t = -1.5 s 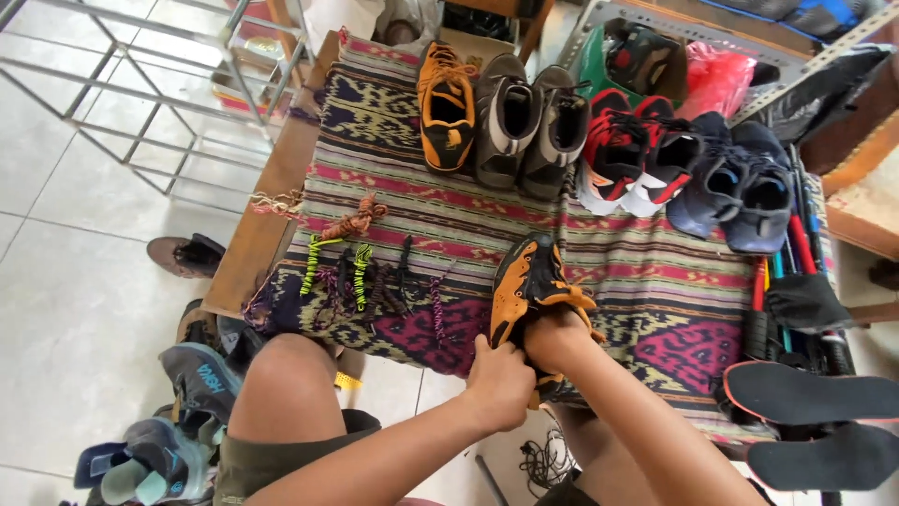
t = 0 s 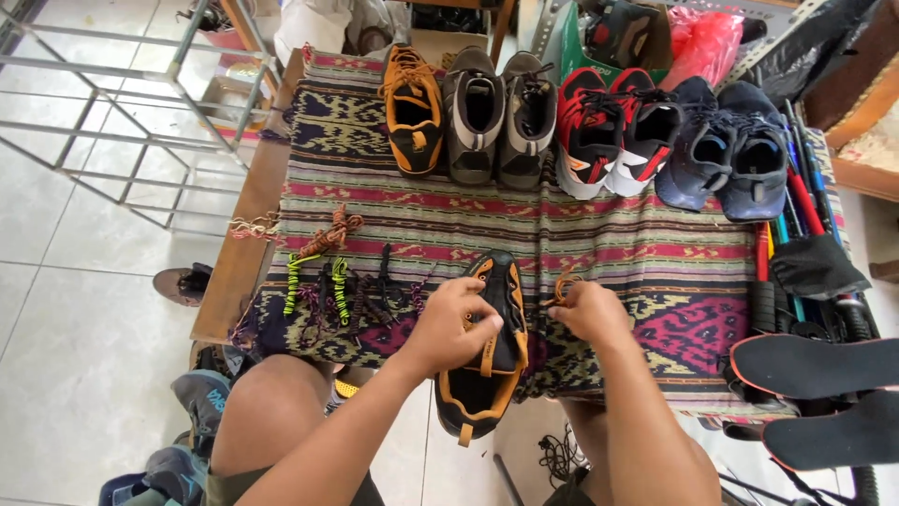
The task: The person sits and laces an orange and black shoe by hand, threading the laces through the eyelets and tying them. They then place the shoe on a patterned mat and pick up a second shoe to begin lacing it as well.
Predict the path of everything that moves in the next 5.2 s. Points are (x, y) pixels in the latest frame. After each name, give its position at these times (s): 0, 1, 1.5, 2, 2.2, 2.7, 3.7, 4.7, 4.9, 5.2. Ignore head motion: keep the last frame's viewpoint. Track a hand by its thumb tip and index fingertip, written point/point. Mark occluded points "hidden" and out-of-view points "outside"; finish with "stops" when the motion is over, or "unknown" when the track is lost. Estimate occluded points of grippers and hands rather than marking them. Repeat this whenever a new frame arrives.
orange and black shoe: (486, 349) (478, 366) stops
orange shoelace: (565, 290) (475, 300) (470, 392) (463, 386) (481, 371) (498, 401) (454, 364) (465, 382) (451, 378) (453, 369)
left hand: (496, 323)/(495, 320) (476, 332)/(481, 314) (464, 418)/(468, 409) (461, 397)/(459, 387) (460, 384)/(457, 379) (475, 406)/(469, 427) (435, 358)/(423, 330) (464, 378)/(464, 369) (451, 372)/(443, 359) (443, 369)/(432, 326)
right hand: (551, 313)/(566, 304) (491, 333)/(504, 310) (473, 419)/(469, 421) (467, 396)/(467, 402) (498, 395)/(489, 397) (533, 381)/(522, 395) (603, 344)/(582, 364) (494, 386)/(492, 393) (512, 378)/(509, 386) (548, 364)/(544, 372)

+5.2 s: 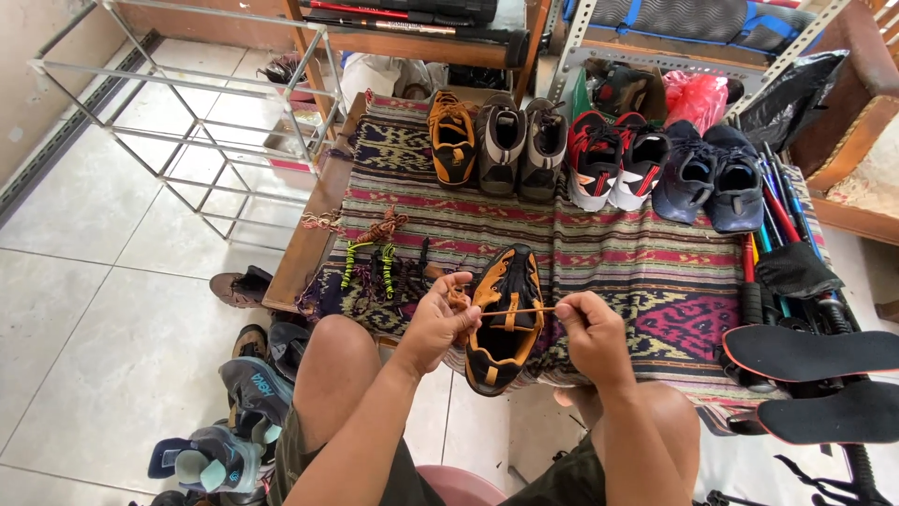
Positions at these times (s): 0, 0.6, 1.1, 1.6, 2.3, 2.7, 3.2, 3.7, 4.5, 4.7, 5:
orange shoelace: (485, 309) (477, 315) (480, 320) (470, 307) (482, 315) (462, 312) (467, 302) (464, 313) (485, 316) (481, 312) (466, 297)
left hand: (477, 308)/(468, 278) (493, 326)/(486, 289) (498, 324)/(485, 324) (482, 312)/(480, 304) (492, 321)/(495, 313) (484, 316)/(479, 310) (486, 319)/(483, 311) (500, 321)/(491, 313) (484, 309)/(479, 309) (480, 302)/(469, 307) (478, 303)/(478, 296)
right hand: (560, 304)/(558, 312) (501, 331)/(498, 332) (538, 309)/(534, 318) (569, 301)/(566, 309) (510, 320)/(507, 321) (537, 307)/(535, 313) (562, 297)/(558, 305) (514, 318)/(512, 296) (523, 311)/(519, 318) (533, 305)/(530, 312) (550, 303)/(545, 306)

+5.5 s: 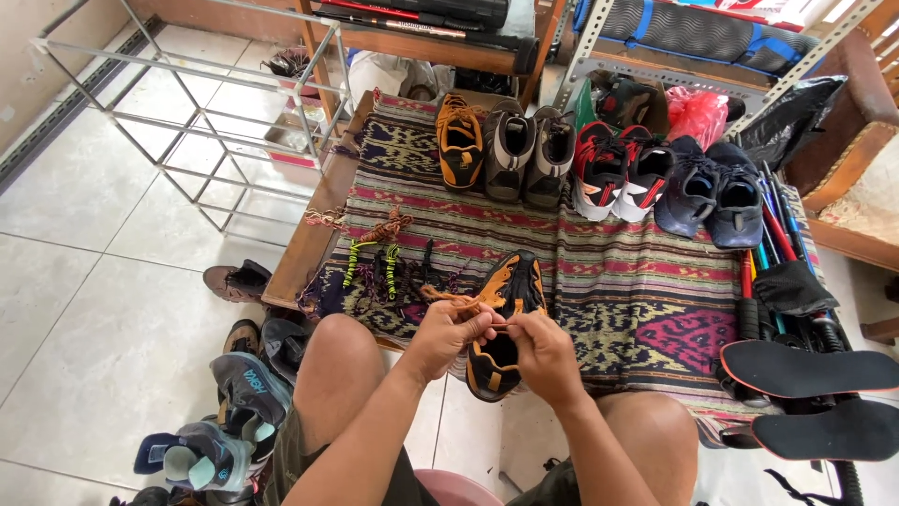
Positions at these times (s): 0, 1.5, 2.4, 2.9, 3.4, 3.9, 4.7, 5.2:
orange and black shoe: (506, 320) (506, 320) (506, 320) (506, 320) (506, 320) (511, 320) (473, 295) (470, 298)
orange shoelace: (466, 305) (491, 308) (595, 288) (600, 274) (602, 297) (601, 307) (614, 301) (609, 300)
left hand: (496, 312)/(496, 315) (518, 312)/(506, 278) (525, 252)/(523, 262) (522, 251)/(519, 263) (514, 263)/(518, 254) (514, 296)/(498, 286) (490, 284)/(506, 275) (524, 295)/(523, 286)
right hand: (508, 328)/(503, 325) (524, 324)/(518, 325) (528, 273)/(524, 266) (520, 266)/(511, 248) (553, 270)/(547, 242) (583, 255)/(573, 250) (572, 273)/(563, 269) (544, 289)/(540, 294)

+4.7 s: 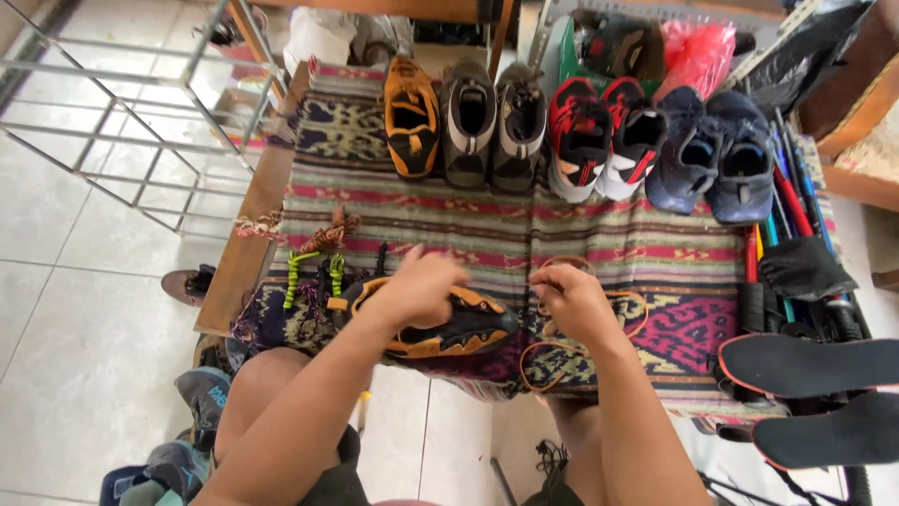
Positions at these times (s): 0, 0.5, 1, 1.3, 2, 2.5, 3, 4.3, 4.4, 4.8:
orange and black shoe: (427, 318) (426, 320) (426, 320) (426, 320) (421, 335) stops
orange shoelace: (590, 320) (587, 312) (585, 310) (588, 310) (588, 307) (579, 307) (572, 344) (567, 324) (584, 333) (537, 359)
left hand: (445, 304)/(466, 290) (489, 310)/(489, 298) (490, 309)/(479, 304) (491, 306)/(485, 309) (487, 305)/(488, 303) (347, 250)/(340, 243) (393, 256)/(385, 234) (570, 340)/(574, 350) (557, 344)/(557, 356) (538, 309)/(541, 321)
right hand: (541, 288)/(531, 282) (512, 301)/(509, 307) (504, 300)/(498, 306) (507, 302)/(505, 311) (500, 309)/(499, 304) (500, 300)/(497, 297) (541, 291)/(535, 283) (620, 272)/(615, 267) (654, 273)/(649, 267) (538, 312)/(528, 296)

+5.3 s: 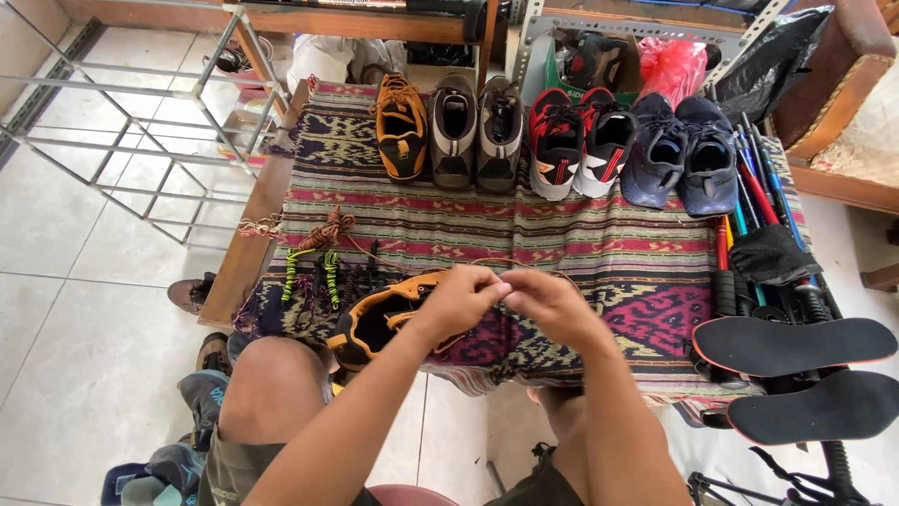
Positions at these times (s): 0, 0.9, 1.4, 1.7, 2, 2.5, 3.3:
orange shoelace: (513, 274) (524, 272) (550, 287) (553, 296) (552, 297) (552, 298) (536, 296)
left hand: (505, 287)/(506, 296) (475, 285)/(482, 290) (477, 289)/(478, 289) (475, 293)/(477, 293) (475, 294)/(475, 295) (478, 300)/(479, 301) (432, 251)/(441, 240)
right hand: (508, 299)/(501, 280) (503, 296)/(497, 293) (499, 292)/(494, 292) (494, 303)/(487, 304) (494, 303)/(486, 303) (488, 305)/(486, 303) (475, 271)/(474, 273)

